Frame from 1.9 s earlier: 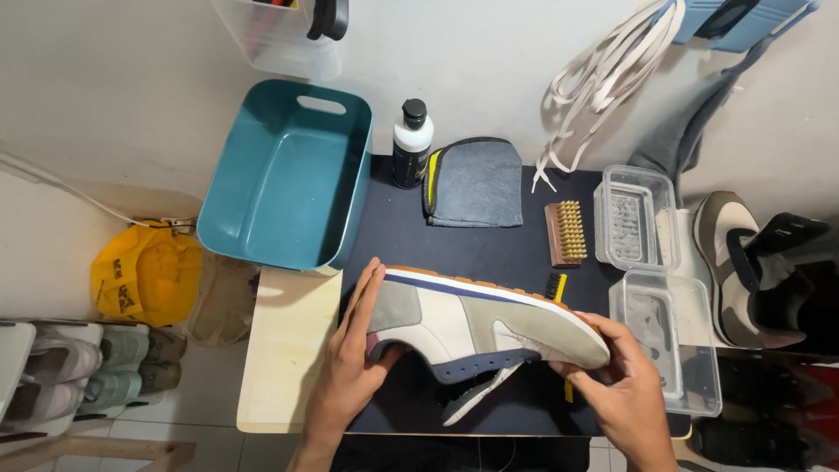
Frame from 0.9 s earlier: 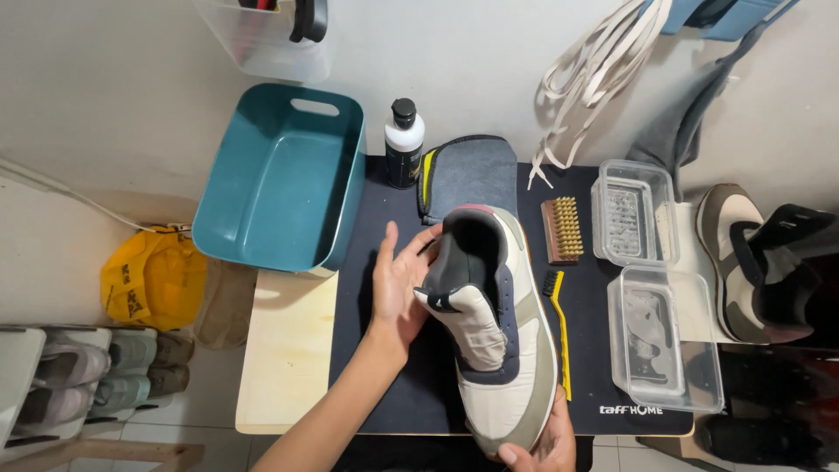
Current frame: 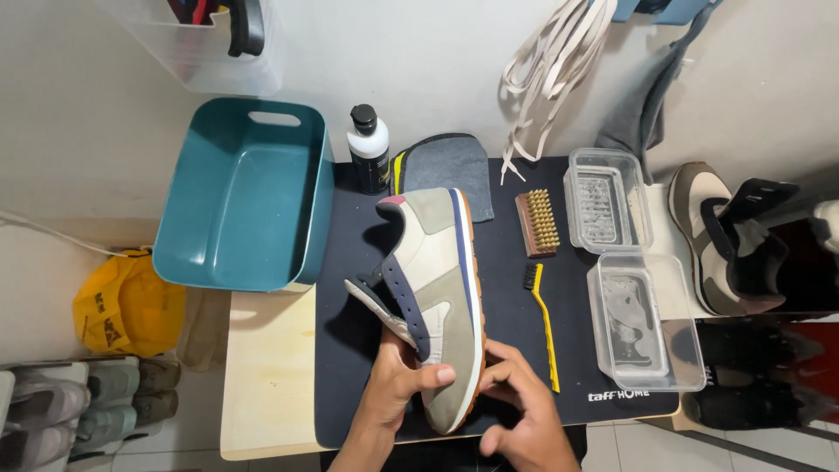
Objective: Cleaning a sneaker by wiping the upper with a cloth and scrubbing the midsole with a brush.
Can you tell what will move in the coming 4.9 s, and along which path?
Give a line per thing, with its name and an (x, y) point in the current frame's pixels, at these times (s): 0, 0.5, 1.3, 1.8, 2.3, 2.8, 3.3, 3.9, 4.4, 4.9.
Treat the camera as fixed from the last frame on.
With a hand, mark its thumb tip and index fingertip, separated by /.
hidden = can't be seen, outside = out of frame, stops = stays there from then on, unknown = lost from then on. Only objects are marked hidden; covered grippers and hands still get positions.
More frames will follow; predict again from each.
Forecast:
white and grey sneaker with navy trim: (437, 304) (441, 314) (446, 316) (412, 306) (426, 308) (411, 303) (411, 302) (412, 305) (422, 310) (428, 314)
wooden brush with yellow bristles: (537, 222) (537, 222) (556, 228) (618, 320) (650, 349) (710, 352) (653, 313) (655, 315) (666, 327) (661, 333)
left hand: (450, 369)/(427, 294) (435, 397)/(420, 311) (432, 369)/(417, 298) (419, 372)/(420, 308) (434, 370)/(416, 307) (422, 369)/(401, 312) (420, 368)/(413, 315) (418, 369)/(399, 313) (425, 368)/(407, 313) (412, 354)/(424, 325)
right hand: (483, 428)/(480, 385) (535, 245)/(574, 211) (567, 254)/(583, 218) (619, 351)/(589, 298) (691, 342)/(642, 300) (754, 350)/(696, 308) (645, 312)/(673, 284) (653, 312)/(684, 285) (655, 329)/(685, 300) (661, 324)/(685, 305)

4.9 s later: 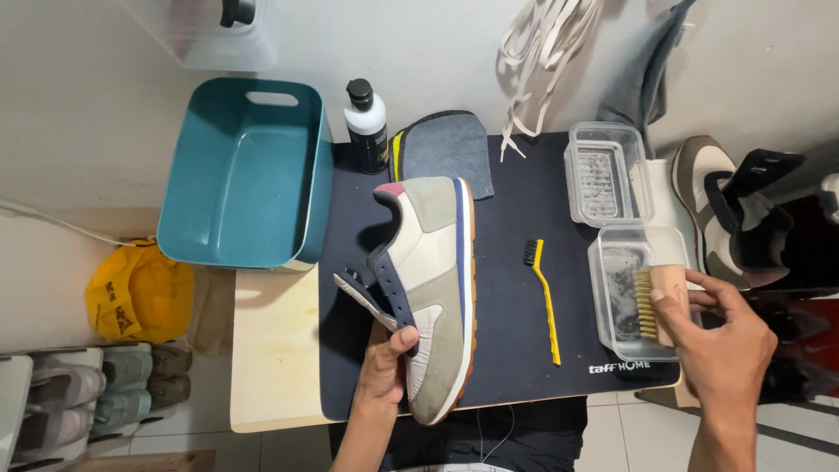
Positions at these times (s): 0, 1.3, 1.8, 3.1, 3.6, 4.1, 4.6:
white and grey sneaker with navy trim: (430, 292) (468, 248) (477, 260) (462, 263) (472, 281) (454, 284) (468, 285)
wooden brush with yellow bristles: (661, 304) (673, 302) (557, 259) (501, 261) (526, 241) (505, 282) (521, 267)
left hand: (415, 331)/(426, 304) (447, 268)/(445, 224) (455, 267)/(460, 243) (440, 272)/(456, 242) (414, 292)/(453, 266) (417, 250)/(435, 238) (440, 294)/(450, 270)
right hand: (661, 295)/(685, 276) (666, 293)/(701, 269) (573, 278)/(571, 241) (480, 282)/(497, 258) (507, 273)/(527, 243) (486, 327)/(499, 280) (506, 301)/(520, 263)

